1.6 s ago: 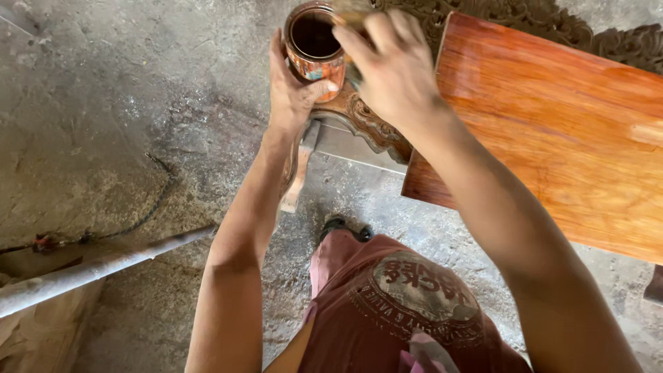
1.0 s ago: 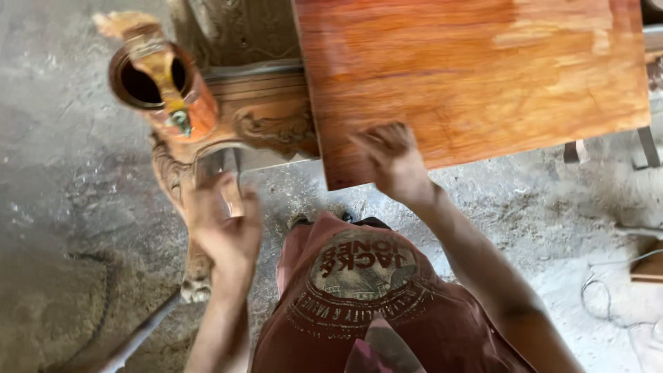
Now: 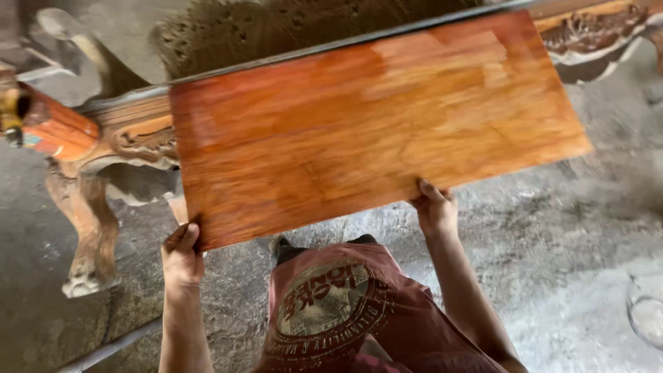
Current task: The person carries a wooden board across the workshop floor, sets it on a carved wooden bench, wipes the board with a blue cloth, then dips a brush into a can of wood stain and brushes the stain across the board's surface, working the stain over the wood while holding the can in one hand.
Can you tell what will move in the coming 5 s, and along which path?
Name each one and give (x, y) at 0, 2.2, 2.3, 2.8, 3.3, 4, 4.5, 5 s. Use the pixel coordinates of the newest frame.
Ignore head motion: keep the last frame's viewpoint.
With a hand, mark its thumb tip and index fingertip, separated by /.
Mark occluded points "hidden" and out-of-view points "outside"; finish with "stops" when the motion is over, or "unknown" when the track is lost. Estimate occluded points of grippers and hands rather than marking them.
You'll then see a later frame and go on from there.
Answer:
orange can of wood stain: (50, 124) (50, 124) (50, 124) (50, 124) (50, 124) (36, 122) (105, 134) (142, 134)
paintbrush with yellow handle: (10, 106) (10, 106) (10, 106) (10, 106) (10, 106) (0, 110) (69, 115) (140, 92)
rectangular wooden board: (373, 126) (372, 77) (381, 53) (345, 70) stops
left hand: (192, 224)/(197, 217) (171, 106)/(162, 131) (184, 107)/(156, 126) (246, 131)/(209, 118) (116, 147)/(31, 168) (104, 116)/(27, 122) (190, 147)/(111, 128) (213, 160)/(134, 128)

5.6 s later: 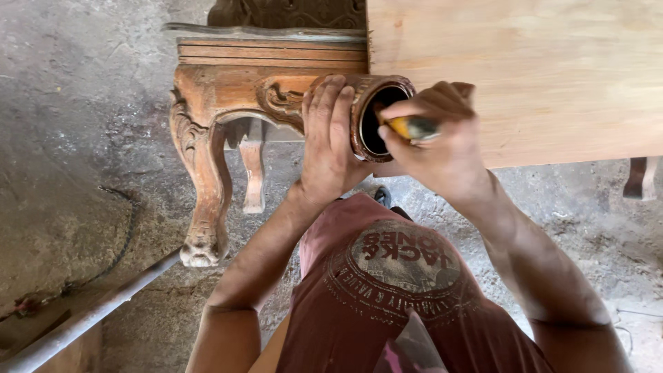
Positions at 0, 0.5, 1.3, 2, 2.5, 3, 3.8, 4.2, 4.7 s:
orange can of wood stain: (368, 117) (336, 97) (331, 105) (329, 103) (330, 102) (328, 100) (331, 102) stops
paintbrush with yellow handle: (402, 125) (552, 117) (422, 84) (388, 46) (388, 7) outside (411, 180) (448, 174) (417, 183)
left hand: (385, 144)/(344, 88) (360, 134)/(292, 85) (354, 141)/(285, 89) (360, 135)/(291, 87) (356, 137)/(292, 87) (357, 136)/(296, 84) (359, 139)/(294, 85) (356, 141)/(289, 90) (352, 145)/(279, 93)
right hand: (384, 124)/(392, 115) (554, 113)/(533, 113) (410, 101)/(405, 100) (389, 67)/(392, 73) (393, 0)/(392, 4) (384, 0)/(382, 4) (404, 174)/(398, 171) (419, 170)/(423, 165) (426, 182)/(434, 176)

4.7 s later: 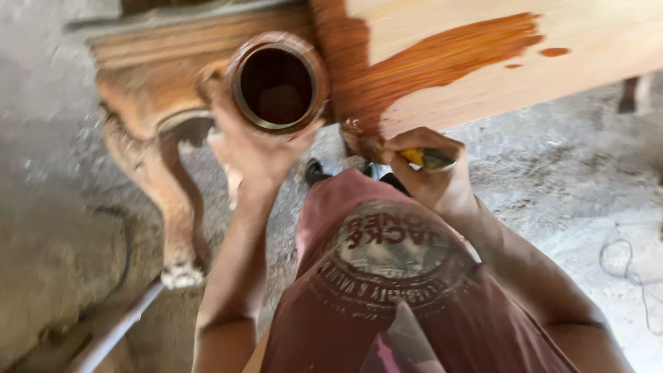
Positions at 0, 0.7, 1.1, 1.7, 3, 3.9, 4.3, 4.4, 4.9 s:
orange can of wood stain: (278, 85) (270, 116) (287, 153) (266, 146) (263, 96) (313, 107) (301, 83) (301, 71) (258, 32)
paintbrush with yellow handle: (396, 152) (590, 119) (570, 98) hidden (477, 136) (333, 109) (424, 91) (447, 90) (434, 42)
rectangular wooden board: (497, 54) (483, 27) (503, 35) (463, 53) (534, 21) stops
left hand: (319, 122)/(221, 79) (308, 131)/(220, 111) (329, 165)/(236, 160) (318, 166)/(215, 147) (315, 132)/(212, 91) (353, 130)/(274, 87) (337, 106)/(254, 64) (334, 101)/(249, 55) (314, 66)/(211, 27)
right hand: (406, 148)/(413, 141) (627, 83)/(601, 94) (596, 58)/(586, 68) (609, 109)/(603, 117) (445, 131)/(447, 134) (312, 117)/(319, 103) (419, 92)/(428, 81) (457, 87)/(461, 86) (429, 44)/(438, 41)

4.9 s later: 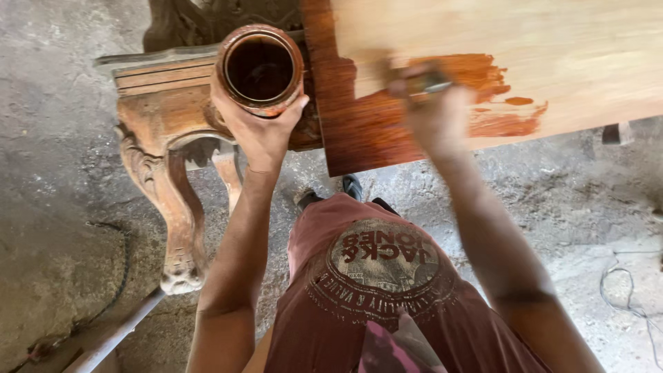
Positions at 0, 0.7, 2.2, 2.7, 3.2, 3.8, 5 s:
orange can of wood stain: (260, 70) (262, 64) (267, 64) (266, 63) (259, 64) (262, 62) (325, 101)
paintbrush with yellow handle: (412, 81) (381, 41) hidden outside (383, 47) (453, 85) (404, 99)
left hand: (307, 99)/(220, 66) (305, 98)/(224, 55) (307, 97)/(224, 55) (306, 100)/(226, 57) (303, 99)/(222, 58) (304, 98)/(225, 59) (352, 126)/(290, 80)
right hand: (409, 83)/(416, 80) (373, 44)/(373, 49) unknown

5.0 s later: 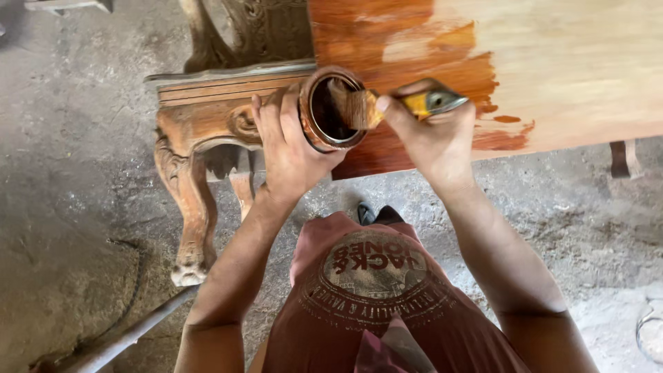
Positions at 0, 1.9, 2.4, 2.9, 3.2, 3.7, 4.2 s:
orange can of wood stain: (329, 110) (271, 110) (275, 132) (266, 132) (272, 126) (283, 125) (269, 134)
paintbrush with yellow handle: (396, 106) (388, 26) (424, 4) (429, 5) (455, 14) (498, 29) (539, 44)
left hand: (353, 134)/(300, 88) (315, 131)/(238, 115) (319, 155)/(241, 135) (307, 151)/(235, 136) (311, 146)/(239, 127) (319, 143)/(249, 126) (303, 147)/(234, 132)
right hand: (383, 101)/(390, 97) (387, 26)/(392, 27) outside outside/(449, 1) outside unknown

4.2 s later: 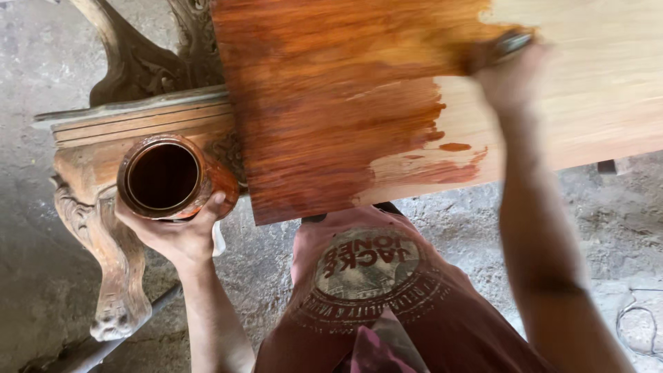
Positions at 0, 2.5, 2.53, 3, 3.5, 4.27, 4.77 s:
orange can of wood stain: (174, 180) (234, 319) (238, 322) (281, 299) (356, 224) (388, 150) (314, 173)
paintbrush with yellow handle: (495, 50) (534, 152) (556, 142) (464, 192) (417, 252) (629, 157) (578, 162)
left hand: (217, 191)/(129, 183) (277, 327)/(188, 328) (281, 331)/(194, 331) (328, 321)/(243, 297) (375, 242)/(320, 215) (416, 167)/(355, 138) (352, 200)/(275, 168)
right hand: (483, 44)/(488, 53) (550, 144)/(533, 154) (560, 140)/(550, 145) (446, 197)/(455, 193) (401, 256)/(413, 242) (631, 140)/(627, 142) (575, 147)/(573, 150)

